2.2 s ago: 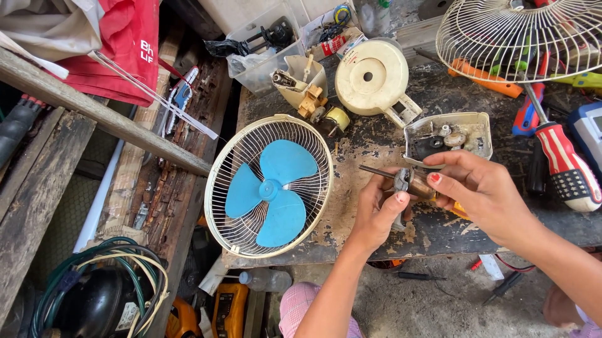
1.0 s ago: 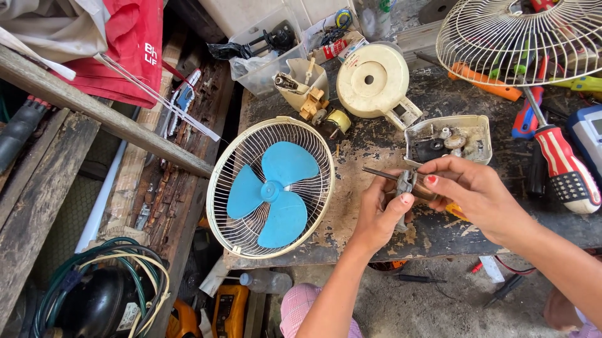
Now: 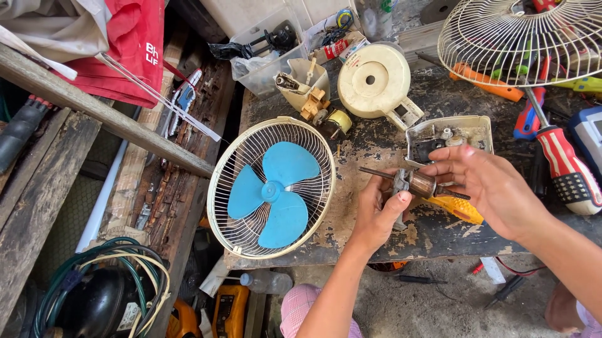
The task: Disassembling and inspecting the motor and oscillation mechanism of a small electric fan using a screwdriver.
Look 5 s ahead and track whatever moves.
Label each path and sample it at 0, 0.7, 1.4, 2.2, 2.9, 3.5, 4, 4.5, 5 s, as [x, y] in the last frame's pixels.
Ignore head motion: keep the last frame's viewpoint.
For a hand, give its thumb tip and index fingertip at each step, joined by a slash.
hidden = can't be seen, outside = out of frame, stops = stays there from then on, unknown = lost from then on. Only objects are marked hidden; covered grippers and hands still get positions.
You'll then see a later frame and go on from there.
right hand: [459, 157]/[432, 159] [429, 197]/[421, 167] [429, 193]/[421, 164] [432, 184]/[421, 165] [431, 186]/[422, 165] [430, 194]/[422, 162] [428, 197]/[423, 165] [431, 193]/[423, 166] [429, 192]/[422, 172]

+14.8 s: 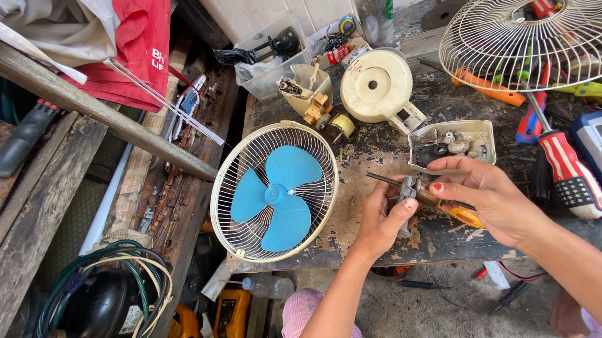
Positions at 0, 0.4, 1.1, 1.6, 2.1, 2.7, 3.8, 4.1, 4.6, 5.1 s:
right hand: [440, 192]/[430, 169] [472, 148]/[440, 155] [428, 206]/[429, 177] [432, 194]/[422, 188] [430, 204]/[429, 181] [427, 210]/[431, 173] [432, 191]/[423, 173] [431, 200]/[421, 177] [432, 201]/[425, 174] [433, 199]/[426, 170]

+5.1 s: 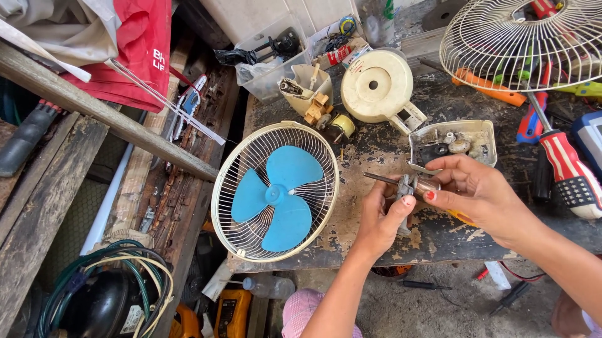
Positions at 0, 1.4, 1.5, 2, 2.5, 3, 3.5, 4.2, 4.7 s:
metal motor rotor with shaft and grey bracket: [416, 187] [416, 188] [416, 188] [416, 187] [415, 186] [413, 186] [411, 189] [405, 186] [360, 174]
left hand: [411, 200]/[411, 181] [410, 200]/[410, 181] [411, 200]/[410, 181] [411, 200]/[411, 183] [409, 198]/[409, 180] [409, 198]/[408, 178] [406, 200]/[406, 182] [401, 201]/[401, 181] [354, 197]/[350, 164]
right hand: [433, 199]/[426, 170] [436, 190]/[425, 170] [435, 198]/[426, 167] [434, 196]/[425, 167] [435, 195]/[426, 169] [435, 193]/[426, 169] [431, 189]/[421, 174] [425, 192]/[416, 168] [448, 165]/[437, 149]

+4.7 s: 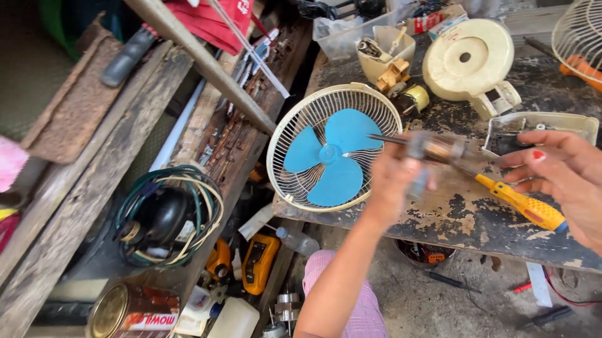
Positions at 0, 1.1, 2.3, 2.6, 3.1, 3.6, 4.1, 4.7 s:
metal motor rotor with shaft and grey bracket: [428, 149] [361, 132] [381, 160] stops
yellow-handled screwdriver: [515, 199] [515, 199] [515, 199] [525, 205] [520, 207] [510, 210] [512, 206] [527, 216]
round cream plastic motor housing: [468, 60] [468, 60] [468, 60] [468, 60] [468, 60] [468, 60] [451, 68] [451, 68]
left hand: [420, 168]/[422, 135] [361, 125]/[355, 147] [369, 178]/[360, 151] [451, 169]/[449, 146] [408, 101]/[396, 84] [408, 92]/[404, 87] [396, 113]/[396, 87] [396, 98]/[398, 88]
right hand: [536, 157]/[526, 138] [584, 161]/[563, 153] [545, 202]/[551, 186] [530, 218]/[538, 193] [522, 223]/[528, 197] [512, 234]/[514, 207] [517, 229]/[522, 209] [536, 242]/[537, 218]

